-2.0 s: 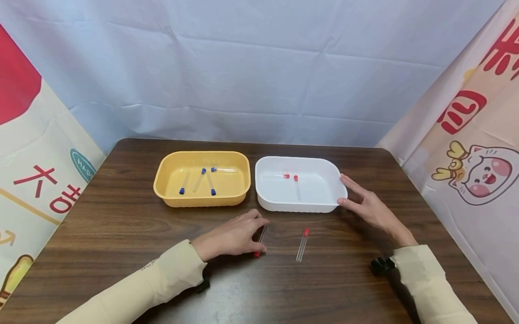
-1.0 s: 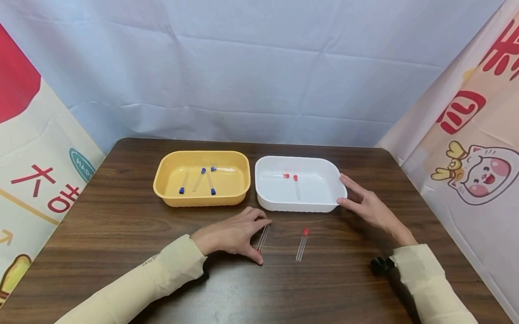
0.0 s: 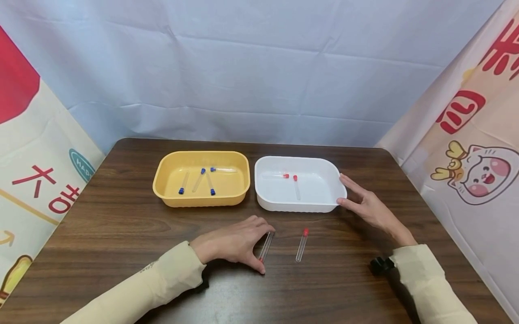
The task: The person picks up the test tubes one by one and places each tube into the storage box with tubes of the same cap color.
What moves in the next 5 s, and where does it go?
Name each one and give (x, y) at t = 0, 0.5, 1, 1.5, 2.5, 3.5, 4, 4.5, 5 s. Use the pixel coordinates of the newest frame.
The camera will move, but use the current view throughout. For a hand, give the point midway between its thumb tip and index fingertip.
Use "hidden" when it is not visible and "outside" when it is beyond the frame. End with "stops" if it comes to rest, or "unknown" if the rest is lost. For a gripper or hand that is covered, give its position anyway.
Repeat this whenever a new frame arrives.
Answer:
clear test tube with red cap: (265, 248) (277, 245) (287, 218) (289, 193) (295, 174) (309, 182) (309, 184) (306, 188) (306, 188)
left hand: (276, 250) (287, 246) (298, 221) (300, 196) (306, 175) (319, 181) (318, 183) (318, 181) (316, 175)

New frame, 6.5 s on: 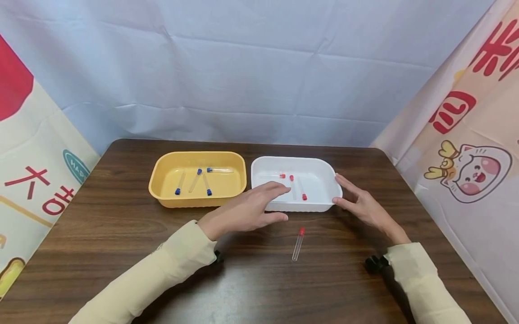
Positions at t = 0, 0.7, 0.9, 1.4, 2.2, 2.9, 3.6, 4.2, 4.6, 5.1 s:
left hand: (295, 203) (300, 228) (301, 233) (305, 238) (307, 239) (309, 242) (308, 245) (308, 246) (307, 250) (304, 254)

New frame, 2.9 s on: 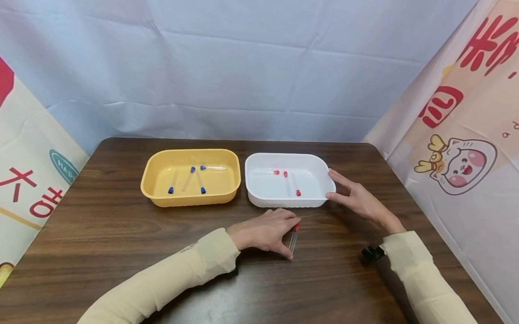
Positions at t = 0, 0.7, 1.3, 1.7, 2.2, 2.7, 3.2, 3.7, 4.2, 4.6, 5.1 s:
clear test tube with red cap: (294, 240) (293, 241) (293, 242) (292, 245) (290, 249) (289, 247) (293, 230) (296, 203) (293, 186) (290, 175) (285, 173)
left hand: (303, 237) (302, 240) (302, 242) (301, 246) (298, 249) (299, 246) (303, 230) (306, 203) (303, 186) (299, 177) (294, 173)

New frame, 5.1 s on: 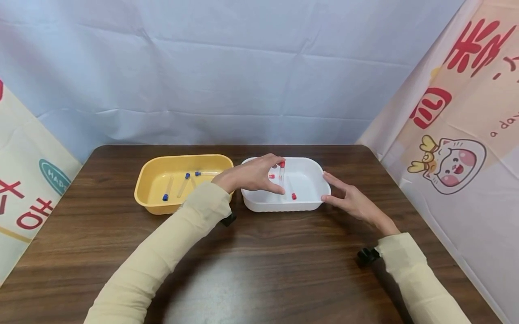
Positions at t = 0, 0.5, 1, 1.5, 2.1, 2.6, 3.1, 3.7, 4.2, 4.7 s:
clear test tube with red cap: (281, 176) (279, 178) (277, 182) (277, 182) (277, 182) (275, 189) stops
left hand: (291, 176) (288, 179) (287, 181) (286, 183) (285, 183) (285, 182) (285, 173) (273, 170) (265, 175) (243, 179)

